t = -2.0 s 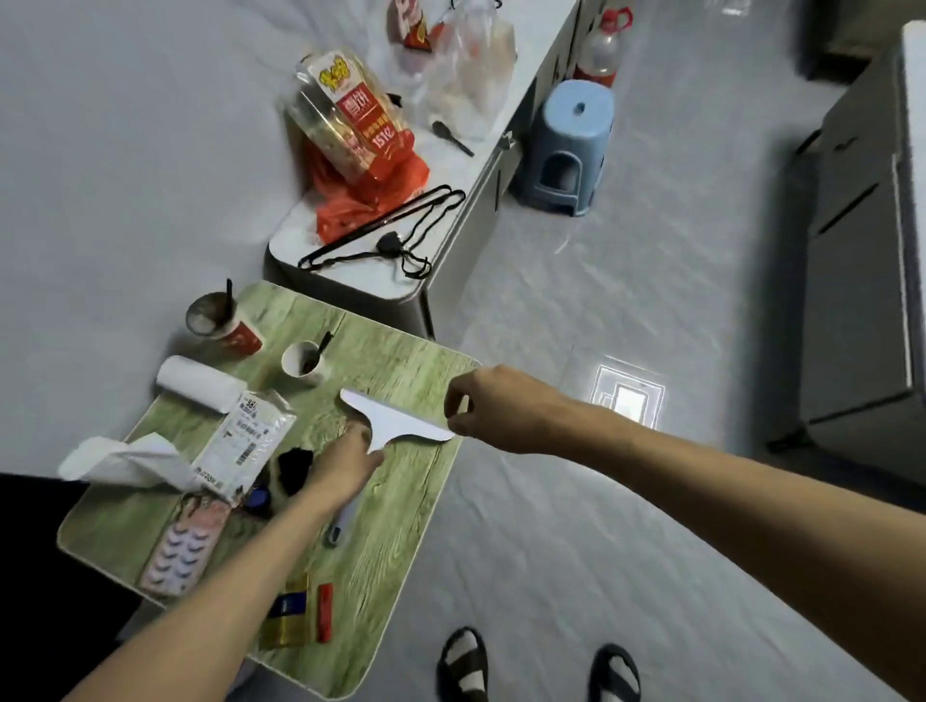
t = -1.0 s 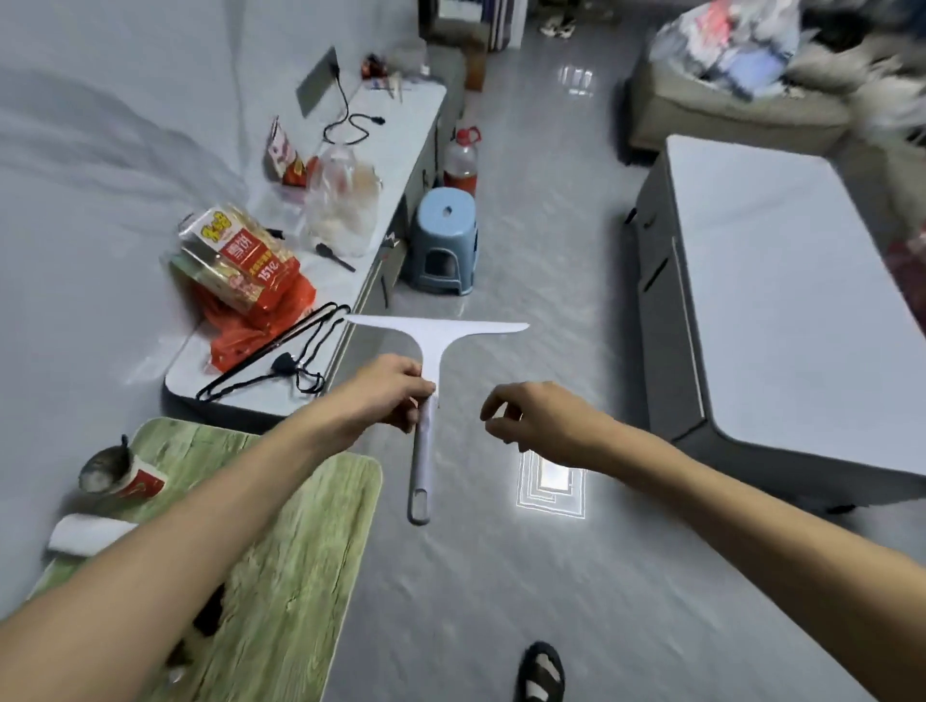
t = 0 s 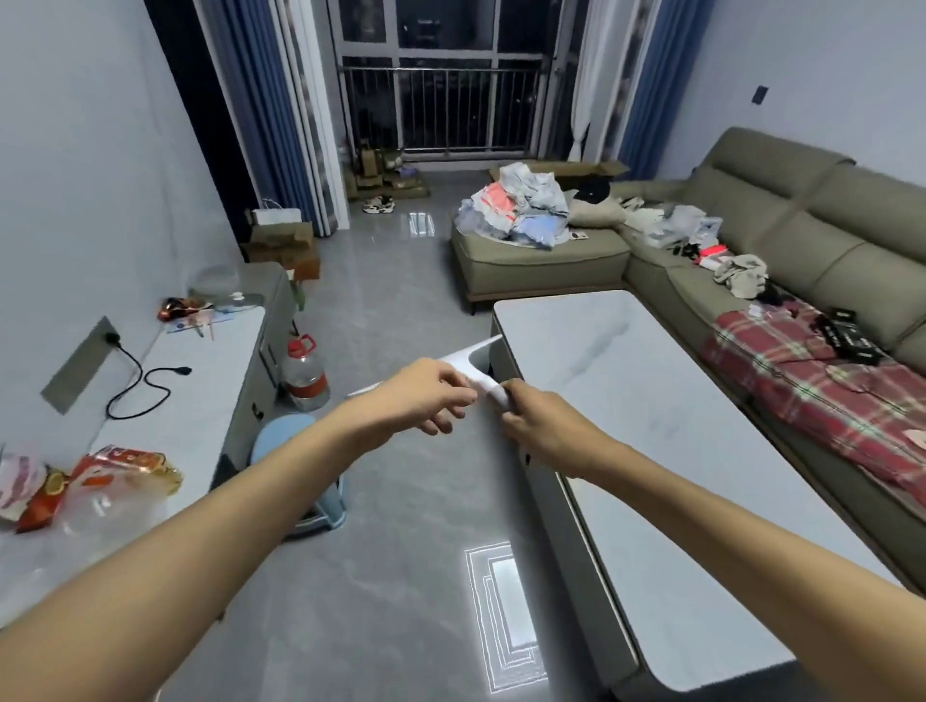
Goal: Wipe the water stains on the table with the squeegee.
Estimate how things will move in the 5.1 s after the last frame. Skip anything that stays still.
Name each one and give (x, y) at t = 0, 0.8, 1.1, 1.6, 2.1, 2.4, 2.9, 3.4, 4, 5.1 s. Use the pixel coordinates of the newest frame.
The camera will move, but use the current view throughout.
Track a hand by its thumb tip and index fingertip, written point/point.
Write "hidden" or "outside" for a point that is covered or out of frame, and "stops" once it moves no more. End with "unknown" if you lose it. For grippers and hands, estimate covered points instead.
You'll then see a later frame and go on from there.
white plastic squeegee: (469, 371) (560, 242) (567, 248) (601, 252) (618, 282) (626, 277) (617, 294) (624, 286) (648, 303) (607, 303)
left hand: (475, 393)/(473, 401) (513, 236)/(506, 241) (519, 225)/(522, 227) (557, 226)/(566, 232) (571, 285)/(575, 281) (567, 303)/(574, 297) stops
right hand: (510, 414)/(507, 413) (563, 242)/(568, 256) (571, 252)/(573, 258) (602, 256)/(602, 261) (616, 282)/(620, 286) (623, 280)/(630, 280) (618, 300)/(621, 299) (622, 291)/(625, 293) (644, 306)/(648, 310) (610, 309)/(614, 309)

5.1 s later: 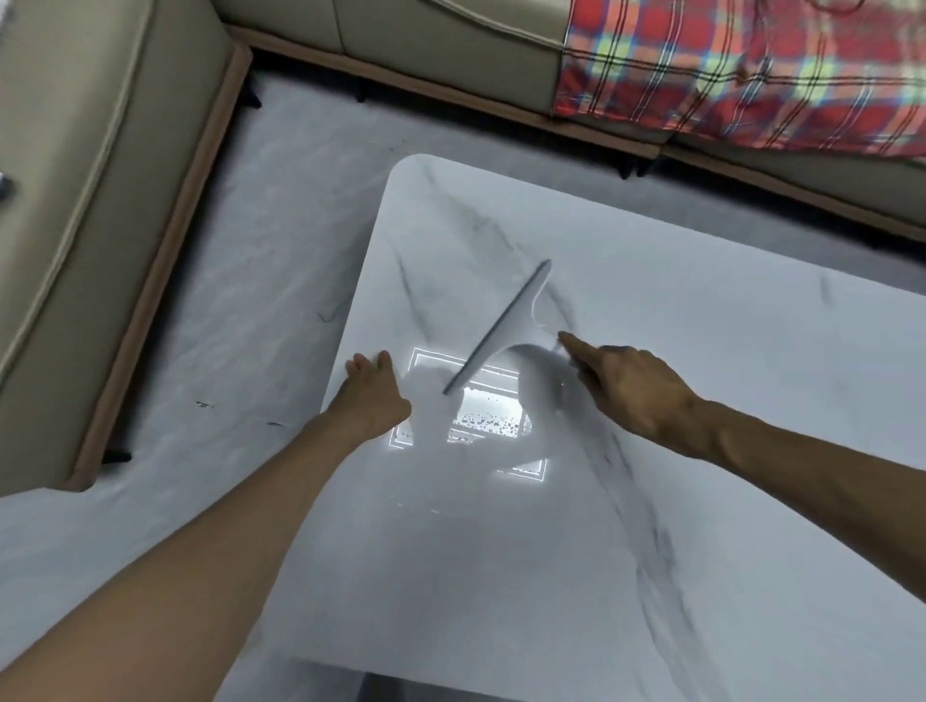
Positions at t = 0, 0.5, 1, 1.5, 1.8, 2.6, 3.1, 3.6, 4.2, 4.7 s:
white plastic squeegee: (527, 333) (417, 270) (411, 398) (492, 456) (349, 507) (308, 632) (393, 549) (439, 531) (362, 660) (335, 685)
left hand: (389, 403)/(379, 361) (322, 427)/(319, 427) (280, 441)/(276, 485) (317, 506)/(310, 461) (292, 514)/(284, 481) (274, 614)/(241, 580) (285, 638)/(261, 585) (290, 653)/(272, 592) (286, 664)/(270, 605) (277, 660)/(266, 619)
right hand: (589, 374)/(569, 338) (443, 315)/(440, 291) (456, 429)/(432, 396) (552, 474)/(529, 444) (406, 512)/(375, 492) (358, 620)/(333, 599) (456, 543)/(426, 524) (501, 538)/(477, 514) (431, 643)/(395, 627) (398, 668)/(365, 651)

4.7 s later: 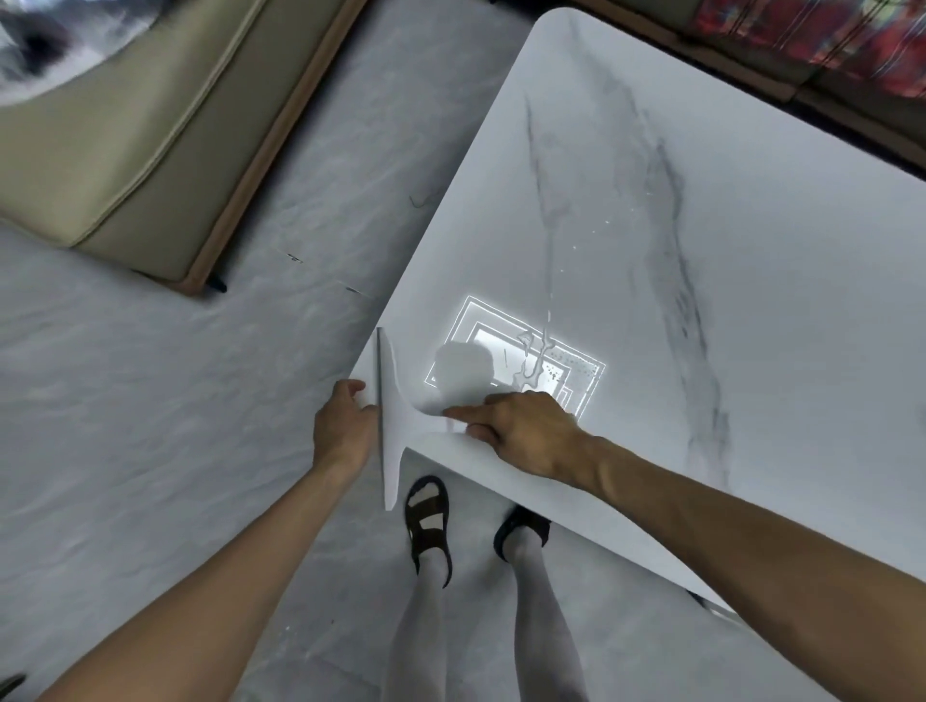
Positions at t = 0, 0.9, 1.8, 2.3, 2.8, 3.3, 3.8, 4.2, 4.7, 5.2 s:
white plastic squeegee: (415, 424) (558, 472) (635, 511) (767, 451) (444, 433) (670, 361) (489, 360) (604, 286) (590, 364) (719, 378)
left hand: (362, 407)/(355, 380) (470, 426)/(469, 412) (550, 452)/(538, 429) (559, 451)/(550, 437) (378, 381)/(376, 378) (488, 347)/(484, 353) (413, 311)/(421, 330) (484, 320)/(478, 310) (485, 337)/(480, 321) (517, 363)/(512, 348)
right hand: (471, 424)/(443, 409) (609, 476)/(581, 457) (684, 498)/(650, 486) (816, 456)/(786, 432) (480, 424)/(475, 413) (731, 364)/(724, 373) (529, 351)/(538, 355) (651, 281)/(637, 290) (631, 366)/(609, 357) (773, 377)/(749, 374)

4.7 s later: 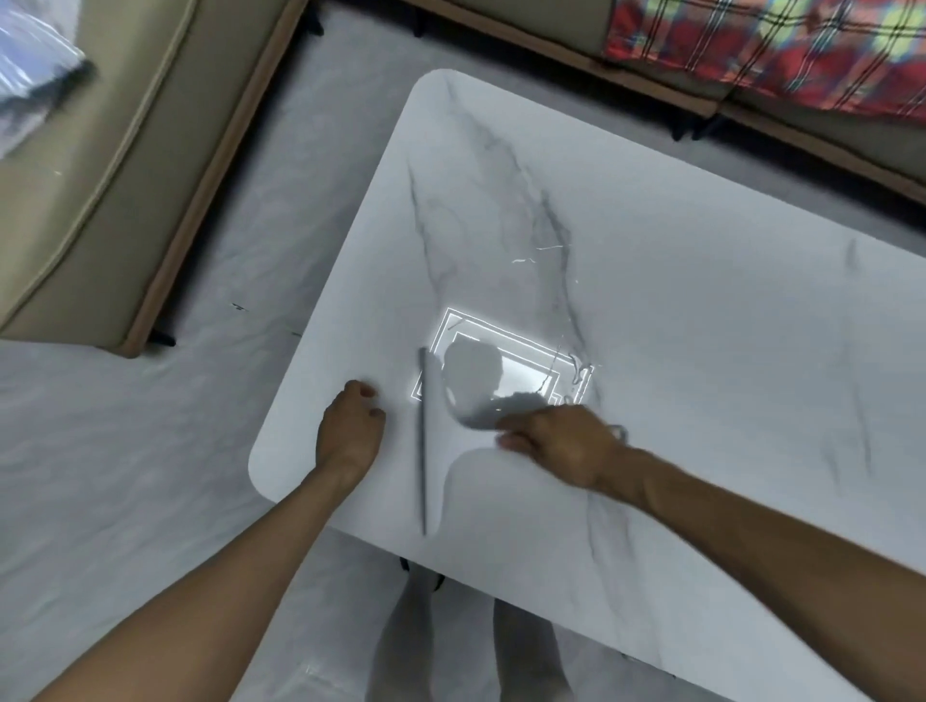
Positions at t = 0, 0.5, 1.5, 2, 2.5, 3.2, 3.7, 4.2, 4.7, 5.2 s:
white plastic squeegee: (460, 439) (595, 440) (506, 406) (453, 362) (505, 271) (516, 120) (672, 237) (712, 258) (768, 190) (730, 310)
left hand: (368, 411)/(366, 393) (400, 434)/(399, 416) (360, 424)/(357, 411) (356, 378)/(327, 344) (404, 348)/(382, 312) (483, 338)/(427, 260) (484, 335)/(428, 258) (537, 369)/(514, 284) stops
right hand: (495, 441)/(484, 427) (639, 441)/(626, 433) (543, 408)/(530, 397) (479, 350)/(480, 351) (543, 265)/(533, 267) (548, 146)/(539, 123) (713, 260)/(699, 240) (740, 307)/(733, 278) (773, 219)/(763, 223) (752, 335)/(749, 306)

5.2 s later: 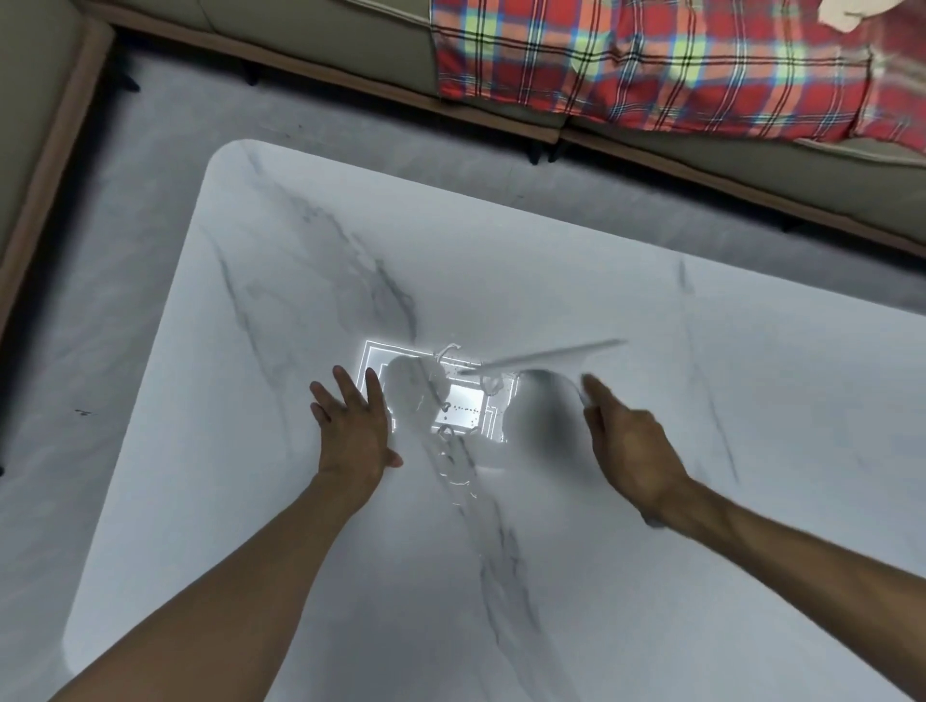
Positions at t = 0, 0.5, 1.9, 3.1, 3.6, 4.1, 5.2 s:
white plastic squeegee: (569, 368) (474, 300) (634, 461) (626, 364) (579, 524) (515, 448) (358, 567)
left hand: (401, 452)/(363, 369) (388, 491)/(340, 407) (401, 494)/(364, 411) (448, 553)/(397, 465) (408, 596)/(381, 545) (355, 655)/(331, 600) (291, 645)/(265, 591)
right hand: (590, 393)/(587, 359) (501, 336)/(491, 313) (665, 502)/(657, 468) (640, 393)/(630, 383) (649, 569)/(612, 525) (535, 490)/(528, 449) (413, 558)/(392, 537)

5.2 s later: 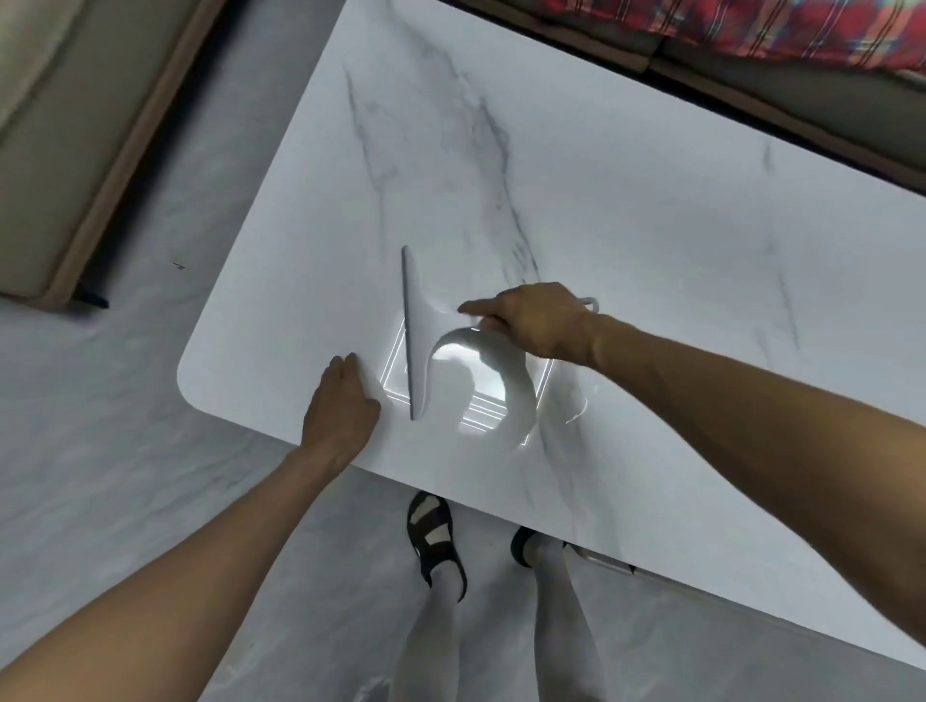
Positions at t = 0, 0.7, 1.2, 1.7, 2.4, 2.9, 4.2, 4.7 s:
white plastic squeegee: (441, 323) (497, 422) (669, 418) (422, 439) (734, 437) (627, 499) (866, 508) (587, 497)
left hand: (367, 398)/(349, 354) (412, 405)/(411, 370) (425, 441)/(430, 417) (378, 432)/(379, 407) (478, 455)/(480, 424) (524, 488)/(522, 437) (601, 492)/(580, 454) (500, 461)/(490, 429)
right hand: (493, 316)/(472, 307) (542, 430)/(517, 409) (715, 433)/(691, 411) (457, 437)/(437, 421) (785, 455)/(761, 434) (673, 509)/(645, 488) (918, 517)/(875, 495) (621, 488)/(593, 472)

